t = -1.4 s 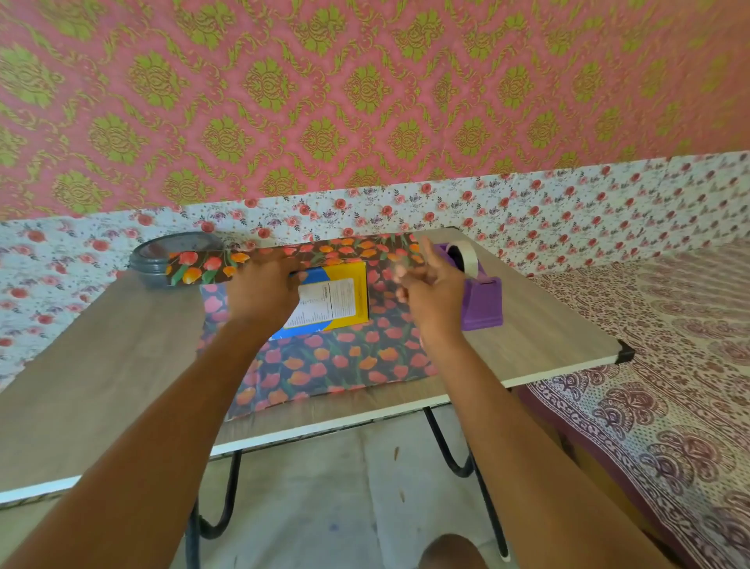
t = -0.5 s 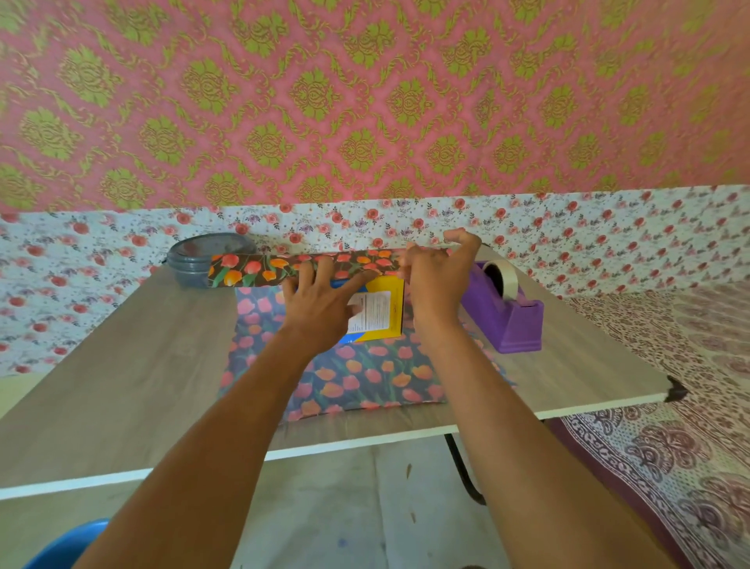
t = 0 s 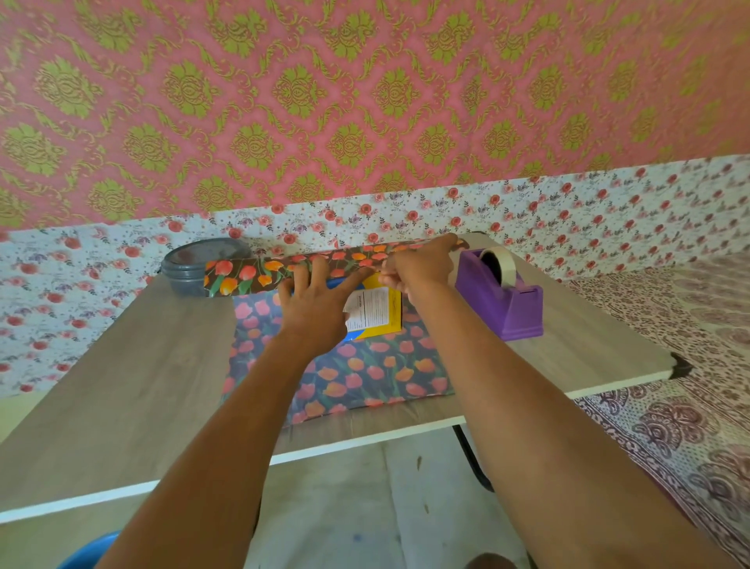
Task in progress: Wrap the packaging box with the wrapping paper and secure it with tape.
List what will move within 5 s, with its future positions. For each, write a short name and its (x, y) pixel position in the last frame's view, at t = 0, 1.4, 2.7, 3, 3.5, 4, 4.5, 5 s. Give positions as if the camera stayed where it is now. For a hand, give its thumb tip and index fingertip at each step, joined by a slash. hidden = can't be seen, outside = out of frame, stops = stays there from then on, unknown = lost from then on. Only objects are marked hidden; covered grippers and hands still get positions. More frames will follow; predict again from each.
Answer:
left hand: (347, 311)/(361, 263) (342, 314)/(360, 263) (341, 314)/(360, 262) (345, 293)/(358, 261) (337, 297)/(348, 263) stops
right hand: (391, 270)/(441, 241) (387, 271)/(420, 255) (398, 281)/(381, 269) (459, 262)/(457, 255) (494, 287)/(513, 293) (498, 280)/(518, 281) (527, 277)/(530, 275) (530, 289)/(538, 288)

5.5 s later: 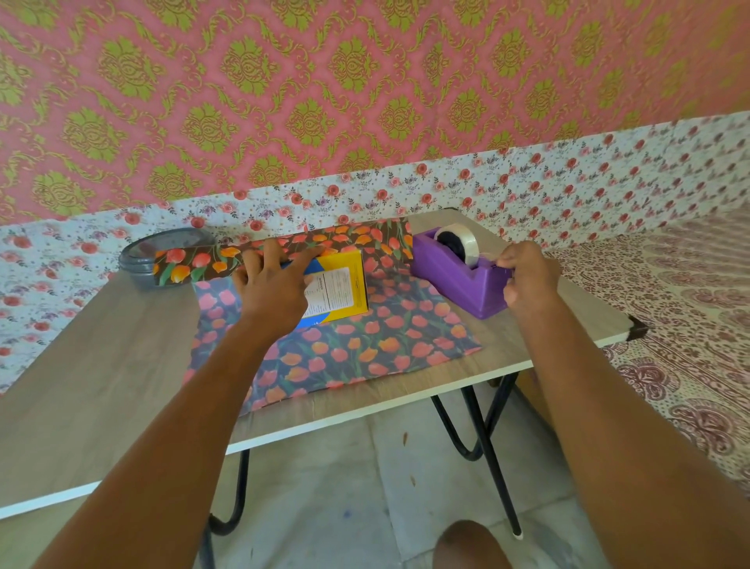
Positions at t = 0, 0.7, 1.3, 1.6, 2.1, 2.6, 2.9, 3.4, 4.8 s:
tulip-print wrapping paper: (332, 333) (330, 334) (331, 335) (333, 334) (336, 333) (320, 336) stops
left hand: (297, 278)/(310, 244) (296, 281)/(309, 246) (298, 281)/(311, 245) (299, 280)/(311, 244) (295, 277)/(298, 235) (277, 276)/(299, 247) (271, 274)/(277, 261) (261, 275)/(259, 274) (258, 275)/(258, 277)
right hand: (500, 261)/(503, 254) (495, 270)/(503, 267) (510, 287)/(513, 284) (465, 288)/(523, 253) (464, 264)/(509, 248) (355, 227)/(345, 229) (331, 235)/(337, 252) (311, 243)/(308, 252) (316, 242)/(325, 219)

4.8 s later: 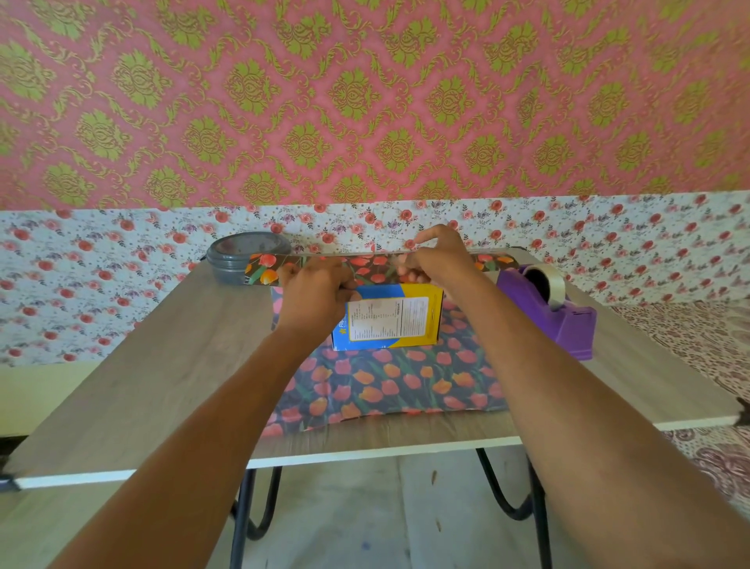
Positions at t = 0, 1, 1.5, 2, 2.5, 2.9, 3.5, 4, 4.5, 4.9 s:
tulip-print wrapping paper: (387, 361) (389, 361) (388, 360) (385, 361) (402, 358) (366, 359) (366, 359) (366, 359) (366, 359) (384, 360)
blue and yellow box: (386, 317) (387, 317) (386, 317) (383, 318) (383, 316) (368, 316) (368, 316) (368, 316) (368, 316) (384, 316)
left hand: (346, 290)/(346, 292) (347, 288)/(346, 287) (345, 289)/(344, 289) (345, 289)/(346, 290) (394, 279)/(396, 264) (565, 338)/(541, 313) (571, 335)/(542, 320) (563, 339)/(542, 315) (461, 309)/(471, 285) (342, 307)/(338, 281)
right hand: (405, 266)/(416, 246) (394, 287)/(403, 285) (393, 288)/(385, 278) (392, 294)/(383, 280) (538, 287)/(531, 280) (582, 292)/(582, 308) (589, 293)/(590, 292) (593, 339)/(598, 337) (537, 317)/(539, 299) (444, 291)/(466, 263)

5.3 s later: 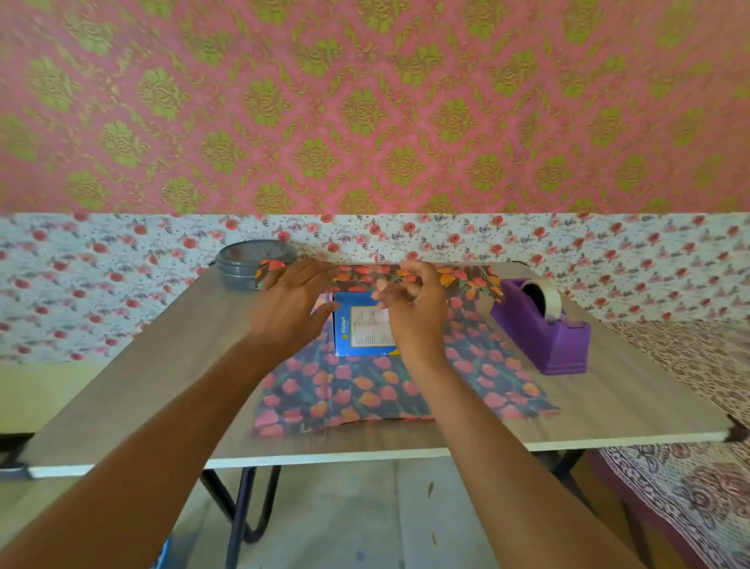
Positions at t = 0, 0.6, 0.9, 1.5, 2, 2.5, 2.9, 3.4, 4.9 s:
tulip-print wrapping paper: (381, 366) (375, 365) (374, 365) (375, 366) (376, 366) (383, 366) (386, 364) (386, 365) (398, 322)
left hand: (330, 307)/(330, 275) (332, 302)/(339, 298) (335, 300)/(338, 294) (327, 307)/(333, 302) (319, 311)/(332, 302) (324, 309)/(333, 302) (332, 316)/(343, 281) (335, 320)/(342, 290) (372, 277)/(375, 273)
right hand: (381, 281)/(399, 268) (367, 282)/(393, 271) (357, 280)/(387, 267) (358, 287)/(408, 261) (370, 305)/(358, 292) (379, 285)/(382, 279) (466, 308)/(446, 274) (473, 318)/(465, 304) (438, 297)/(450, 295)

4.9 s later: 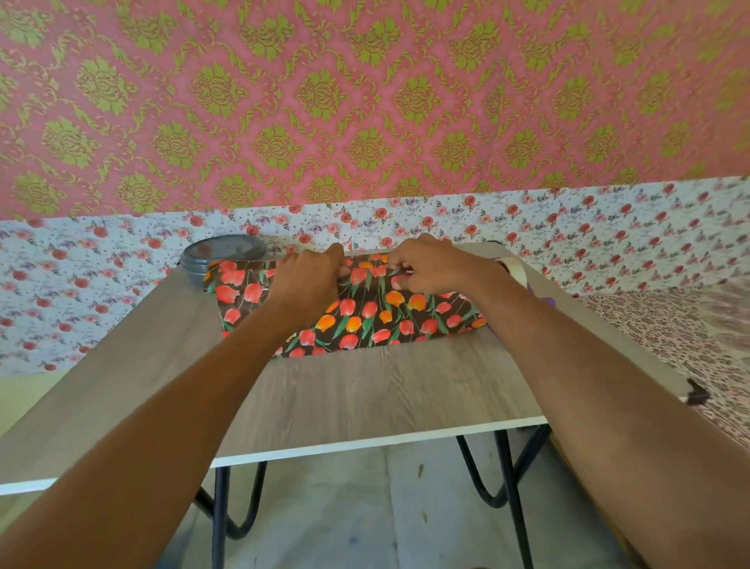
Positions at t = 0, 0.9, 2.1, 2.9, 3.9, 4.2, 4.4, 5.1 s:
left hand: (332, 267)/(335, 262) (339, 271)/(337, 276) (353, 270)/(357, 250) (368, 277)/(363, 277) (350, 277)/(364, 274) (349, 278)/(361, 279) (343, 294)/(362, 277) (336, 289)/(360, 275)
right hand: (400, 283)/(411, 280) (392, 279)/(394, 257) (385, 284)/(374, 258) (382, 280)/(380, 267) (389, 275)/(386, 282) (395, 283)/(393, 292) (399, 290)/(381, 290) (371, 274)/(375, 242)

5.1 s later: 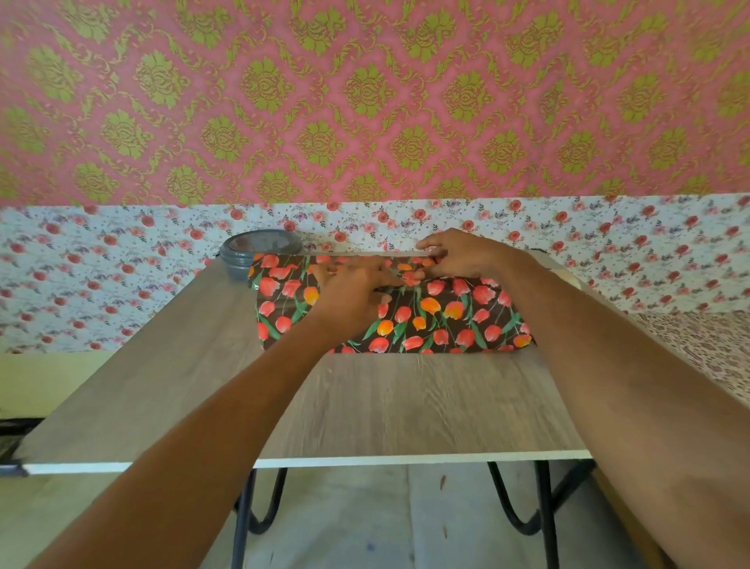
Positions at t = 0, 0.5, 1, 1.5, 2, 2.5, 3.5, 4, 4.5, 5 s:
tulip-print wrapping paper: (396, 309) (409, 317) (406, 318) (404, 319) (403, 318) (417, 325) (388, 335) (391, 335) stops
left hand: (376, 293)/(401, 279) (394, 296)/(408, 272) (395, 282)/(401, 280) (382, 278)/(392, 281) (375, 271)/(384, 277) (376, 285)/(376, 305) (423, 319)/(403, 283) (417, 319)/(400, 301) (440, 314)/(410, 276) (444, 308)/(413, 277)
right hand: (413, 279)/(417, 245) (428, 287)/(417, 285) (417, 299)/(428, 294) (421, 289)/(440, 293) (414, 286)/(438, 247) (418, 292)/(458, 247) (459, 315)/(433, 258) (427, 326)/(418, 291) (531, 297)/(527, 273) (564, 310)/(587, 316)

